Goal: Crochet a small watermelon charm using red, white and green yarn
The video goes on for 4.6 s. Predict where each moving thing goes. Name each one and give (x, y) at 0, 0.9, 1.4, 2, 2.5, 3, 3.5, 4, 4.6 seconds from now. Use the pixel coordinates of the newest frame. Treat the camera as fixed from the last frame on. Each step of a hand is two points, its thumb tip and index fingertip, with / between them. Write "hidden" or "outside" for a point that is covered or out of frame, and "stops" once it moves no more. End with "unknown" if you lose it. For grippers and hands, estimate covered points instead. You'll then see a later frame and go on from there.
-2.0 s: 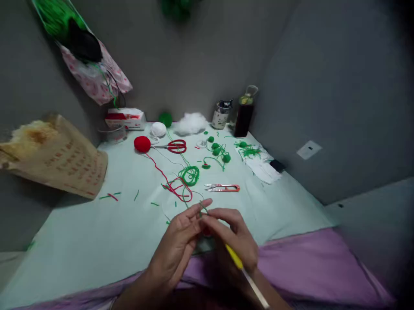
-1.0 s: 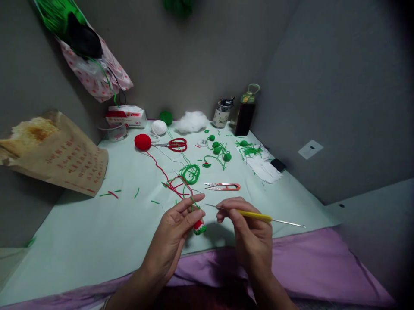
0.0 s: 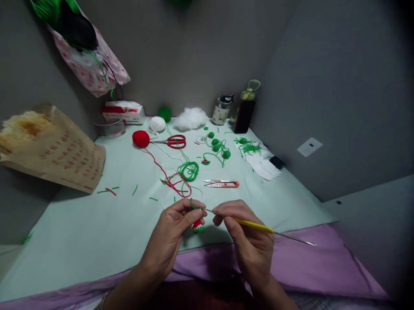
yellow-handled crochet hook: (256, 226) (246, 214) (241, 234) (245, 218) (216, 249) (241, 223) (263, 188) (231, 200) (244, 186)
small crocheted watermelon charm: (198, 226) (199, 230) (204, 234) (203, 235) (204, 233) (204, 230) (192, 219) (181, 214) (194, 208)
left hand: (207, 207)/(204, 207) (208, 211)/(204, 193) (212, 214)/(208, 193) (213, 221)/(208, 196) (208, 207)/(203, 191) (213, 215)/(208, 191) (208, 216)/(210, 211) (197, 208)/(195, 218) (205, 207)/(199, 206)
right hand: (226, 217)/(218, 217) (223, 210)/(215, 213) (212, 218)/(204, 212) (218, 213)/(211, 214) (206, 226)/(196, 216) (213, 215)/(204, 213) (245, 187)/(231, 183) (214, 206)/(210, 217) (228, 190)/(221, 199)

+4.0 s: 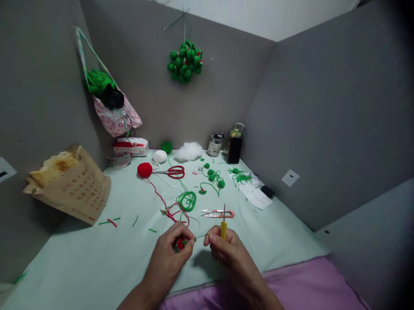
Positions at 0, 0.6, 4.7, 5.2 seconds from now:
yellow-handled crochet hook: (224, 229) (234, 215) hidden hidden
small crocheted watermelon charm: (180, 245) (192, 237) hidden hidden
left hand: (195, 238)/(192, 248) (201, 236)/(197, 236) unknown
right hand: (209, 234)/(206, 247) (220, 219)/(215, 229) unknown

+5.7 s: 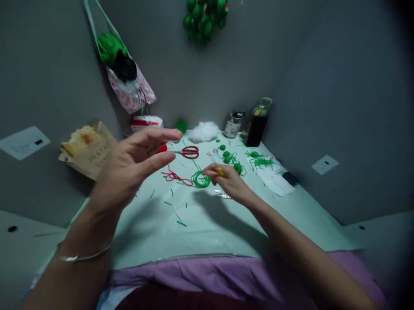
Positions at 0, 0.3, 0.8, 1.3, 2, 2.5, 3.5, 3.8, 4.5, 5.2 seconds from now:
yellow-handled crochet hook: (220, 171) (181, 169) (217, 142) (230, 146) (152, 230) (130, 202) (184, 163) (212, 152) (182, 167) (287, 162)
red yarn strand: (176, 178) (170, 175) (195, 157) (196, 153) (118, 141) (106, 140) (157, 157) (164, 162) (169, 164) (201, 157)
right hand: (205, 172)/(207, 181) (174, 174)/(175, 169) (197, 147)/(201, 151) (214, 149)/(216, 153) (157, 224)/(150, 220) (138, 198)/(135, 194) (183, 168)/(185, 161) (201, 156)/(202, 154) (168, 171)/(171, 175) (278, 161)/(273, 172)

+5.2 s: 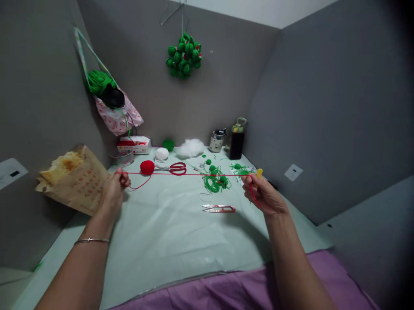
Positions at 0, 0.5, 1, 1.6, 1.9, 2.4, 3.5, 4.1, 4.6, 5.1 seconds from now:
yellow-handled crochet hook: (259, 174) (235, 206) (258, 216) (221, 231) (228, 225) (228, 225) (247, 232) (226, 283) (247, 231) (240, 229)
red yarn strand: (188, 174) (194, 202) (206, 224) (205, 234) (205, 226) (205, 226) (202, 226) (206, 229) (206, 234) (212, 236)
left hand: (134, 166)/(135, 164) (220, 221)/(220, 200) (204, 224)/(197, 243) (206, 215)/(212, 215) (198, 227)/(198, 232) (203, 233)/(204, 233) (200, 223)/(196, 232) (206, 228)/(202, 238) (206, 227)/(205, 237) (210, 232)/(209, 237)
right hand: (251, 174)/(250, 183) (224, 208)/(222, 222) (246, 214)/(248, 226) (204, 240)/(207, 247) (208, 231)/(211, 235) (205, 227)/(209, 232) (243, 221)/(223, 236) (215, 248)/(205, 241) (228, 225)/(220, 238) (224, 225)/(216, 230)

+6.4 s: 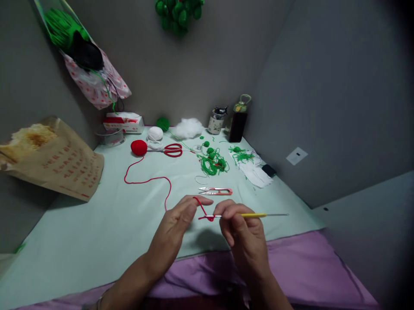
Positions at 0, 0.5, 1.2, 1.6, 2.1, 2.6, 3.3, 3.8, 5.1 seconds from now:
yellow-handled crochet hook: (250, 215) (250, 221) (243, 219) (239, 242) (244, 220) (244, 212) (252, 235) (217, 258) (253, 216)
red yarn strand: (206, 214) (203, 214) (203, 215) (199, 208) (204, 212) (203, 210) (206, 210) (199, 208) (204, 215)
left hand: (198, 203)/(215, 206) (209, 218)/(208, 200) (211, 221)/(207, 191) (210, 214)/(205, 191) (213, 215)/(208, 194) (209, 212)/(207, 195) (212, 214)/(209, 195) (205, 213)/(204, 194) (209, 215)/(206, 195)
right hand: (235, 211)/(222, 219) (230, 216)/(216, 222) (225, 213)/(215, 218) (213, 222)/(203, 215) (219, 213)/(210, 215) (224, 210)/(214, 215) (221, 218)/(212, 215) (211, 232)/(198, 221) (229, 213)/(218, 216)

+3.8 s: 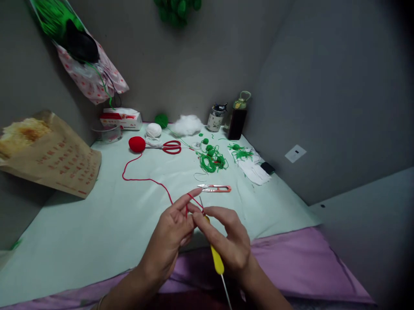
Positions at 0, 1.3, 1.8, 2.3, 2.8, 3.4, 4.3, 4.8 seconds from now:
yellow-handled crochet hook: (215, 254) (251, 213) (253, 211) (256, 213) (255, 212) (255, 214) (250, 232) (240, 212)
left hand: (204, 210)/(203, 191) (208, 211)/(204, 192) (203, 207)/(198, 187) (204, 207)/(202, 205) (205, 207)/(203, 207) (203, 205)/(201, 209) (204, 206)/(201, 211) (207, 209)/(200, 193)
right hand: (210, 228)/(196, 217) (228, 210)/(217, 212) (234, 206)/(224, 210) (232, 205)/(222, 210) (230, 205)/(220, 211) (230, 206)/(220, 211) (222, 218)/(211, 217) (219, 209)/(212, 208)

